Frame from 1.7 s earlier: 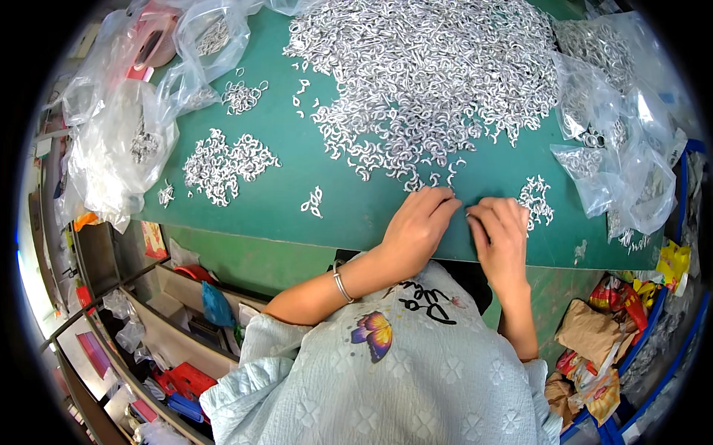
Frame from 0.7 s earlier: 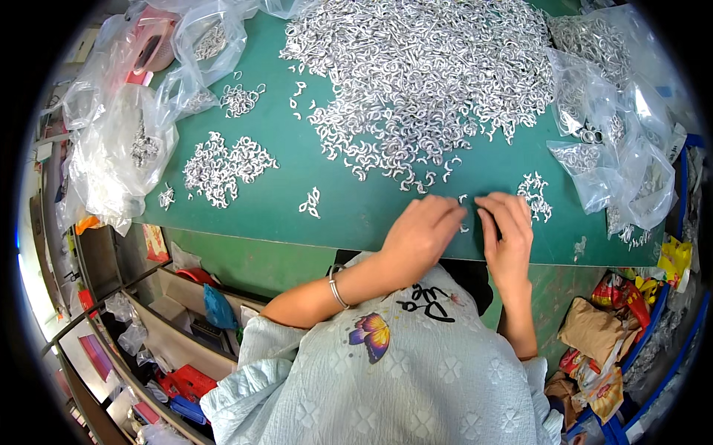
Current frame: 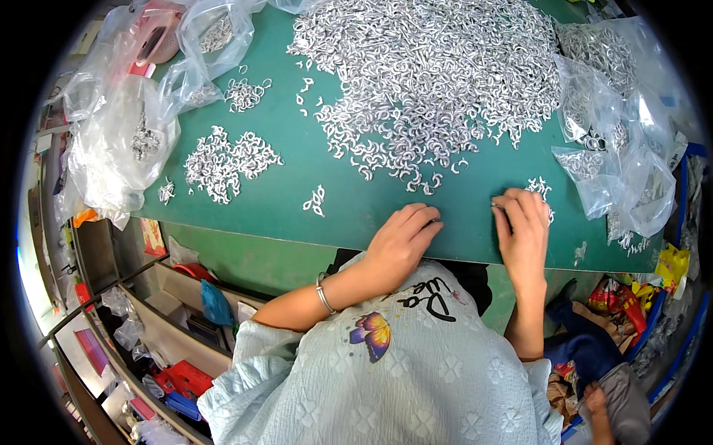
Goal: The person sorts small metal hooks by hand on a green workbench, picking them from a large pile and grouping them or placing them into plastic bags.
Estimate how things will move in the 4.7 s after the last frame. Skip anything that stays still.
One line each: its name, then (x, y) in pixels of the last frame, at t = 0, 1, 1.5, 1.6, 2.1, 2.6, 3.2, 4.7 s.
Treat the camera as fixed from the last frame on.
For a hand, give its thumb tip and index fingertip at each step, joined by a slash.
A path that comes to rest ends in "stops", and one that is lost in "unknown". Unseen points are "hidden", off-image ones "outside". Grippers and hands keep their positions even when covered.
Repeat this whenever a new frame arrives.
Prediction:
bunch of curved metal hooks: hidden hidden hidden hidden (422, 225) (425, 229) hidden (390, 221)
left hand: (428, 237)/(439, 225) (439, 240)/(453, 226) (432, 240)/(442, 228) (423, 238)/(432, 226) (424, 239)/(425, 208) (430, 242)/(433, 225) (433, 222)/(433, 205) (398, 240)/(388, 199)
right hand: (496, 209)/(498, 200) (462, 185)/(461, 174) (450, 198)/(448, 184) (461, 207)/(465, 192) (453, 225)/(457, 214) (435, 201)/(440, 195) (454, 215)/(450, 200) (423, 215)/(422, 193)

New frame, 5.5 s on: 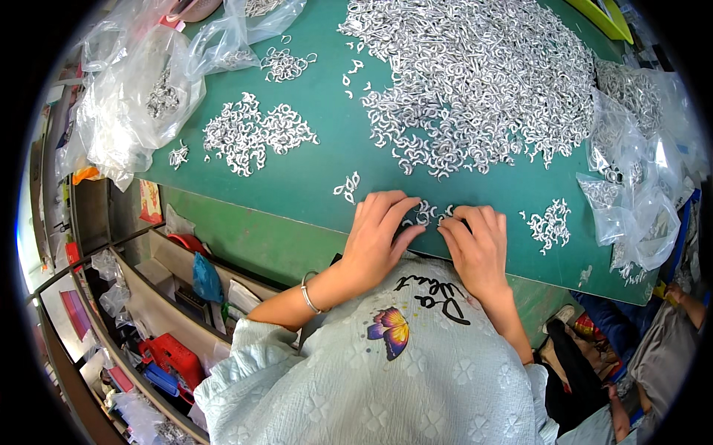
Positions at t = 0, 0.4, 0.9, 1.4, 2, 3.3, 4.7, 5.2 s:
left hand: (414, 229)/(417, 200) (409, 229)/(415, 212) (443, 238)/(458, 216) (417, 227)/(423, 211) (409, 221)/(414, 202) (429, 233)/(437, 206) (418, 227)/(428, 204) (413, 224)/(422, 202)
right hand: (442, 233)/(446, 222) (450, 236)/(456, 226) (484, 204)/(487, 189) (469, 200)/(472, 174) (447, 245)/(459, 200) (450, 229)/(454, 189) (455, 258)/(466, 213) (443, 256)/(454, 210)

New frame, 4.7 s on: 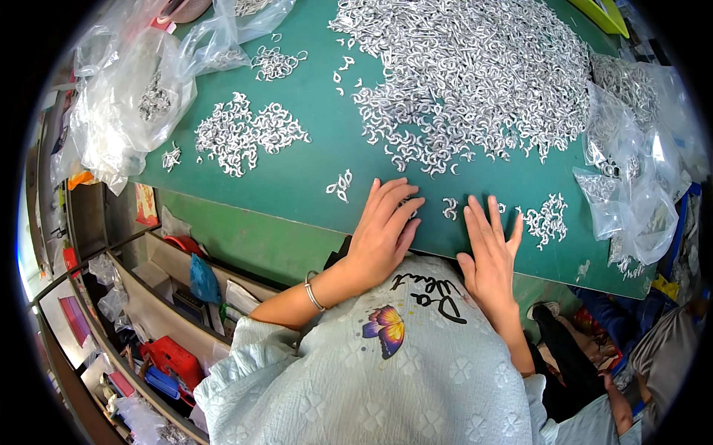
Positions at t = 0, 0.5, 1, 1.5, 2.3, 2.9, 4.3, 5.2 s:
bunch of curved metal hooks: hidden (405, 206) (405, 206) hidden hidden (406, 198) (385, 195) (385, 195)
left hand: (412, 223)/(422, 200) (407, 221)/(415, 198) (414, 224)/(424, 206) (418, 221)/(429, 202) (408, 214)/(415, 195) (424, 226)/(428, 215) (430, 223)/(437, 206) (435, 206)/(450, 187)
right hand: (451, 254)/(460, 208) (438, 252)/(449, 205) (449, 240)/(451, 223) (448, 230)/(450, 225) (445, 215)/(442, 197) (463, 206)/(465, 191) (446, 232)/(452, 197) (463, 229)/(470, 197)

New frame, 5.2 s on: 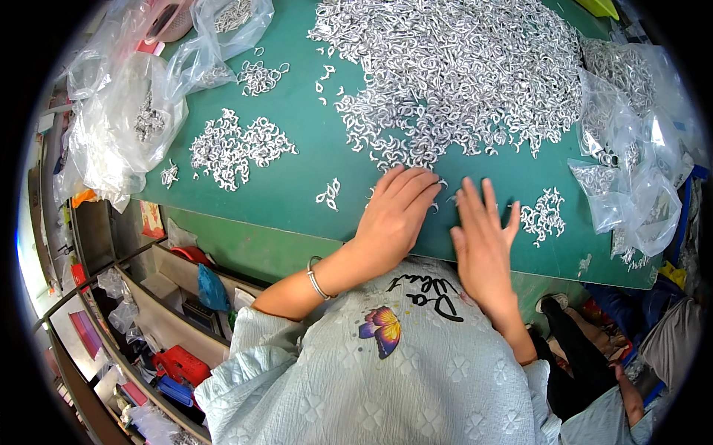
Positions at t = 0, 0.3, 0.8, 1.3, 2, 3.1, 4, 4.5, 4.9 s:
bunch of curved metal hooks: (375, 202) (375, 202) (375, 202) (375, 202) hidden (419, 210) (379, 206) stops
left hand: (426, 209)/(439, 189) (429, 227)/(442, 210) (422, 226)/(433, 208) (436, 228)/(451, 208) (422, 215)/(435, 198) (404, 212)/(415, 197) (344, 204)/(336, 170) (345, 209)/(351, 184) (329, 214)/(328, 200)
right hand: (456, 230)/(462, 197) (482, 197)/(494, 162) (471, 206)/(485, 165) (474, 199)/(485, 163) (447, 234)/(452, 188) (442, 256)/(444, 210) (410, 255)/(427, 195) (396, 253)/(413, 191) (401, 250)/(407, 192)

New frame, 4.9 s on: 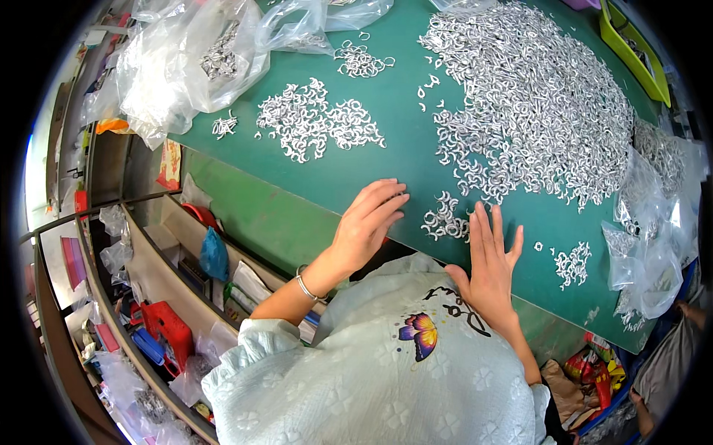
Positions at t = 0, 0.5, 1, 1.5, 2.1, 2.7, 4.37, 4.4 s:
bunch of leaf-shaped metal links: hidden hidden hidden (391, 226) (438, 242) (492, 261) hidden hidden
left hand: (392, 214)/(398, 200) (365, 224)/(392, 228) (363, 215)/(390, 216) (373, 223)/(406, 233) (382, 237)/(395, 234) (508, 247)/(514, 251) (425, 242)/(453, 261) (425, 242)/(453, 261)
right hand: (447, 266)/(472, 214) (375, 246)/(369, 199) (385, 262)/(370, 232) (403, 250)/(396, 214) (421, 272)/(416, 250) (563, 290)/(564, 274) (448, 254)/(461, 215) (445, 253)/(456, 213)

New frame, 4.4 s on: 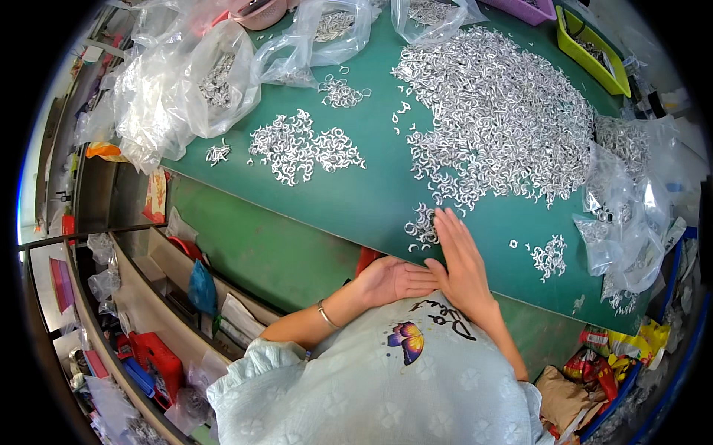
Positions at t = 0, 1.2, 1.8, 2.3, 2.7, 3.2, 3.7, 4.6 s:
bunch of curved metal hooks: (423, 227) (409, 273) (299, 163) (291, 137) hidden hidden hidden hidden
left hand: (407, 255)/(436, 271) (415, 249)/(428, 262) (293, 141)/(313, 144) (283, 110)/(303, 118) (299, 124)/(309, 124) (433, 222)/(453, 199) (427, 231)/(446, 210) (447, 269)/(460, 247)
right hand: (427, 261)/(433, 223) (420, 291)/(412, 279) (454, 250)/(448, 242) (453, 248)/(448, 239) (455, 248)/(451, 238) (438, 261)/(453, 218) (452, 269)/(466, 230) (476, 281)/(492, 239)

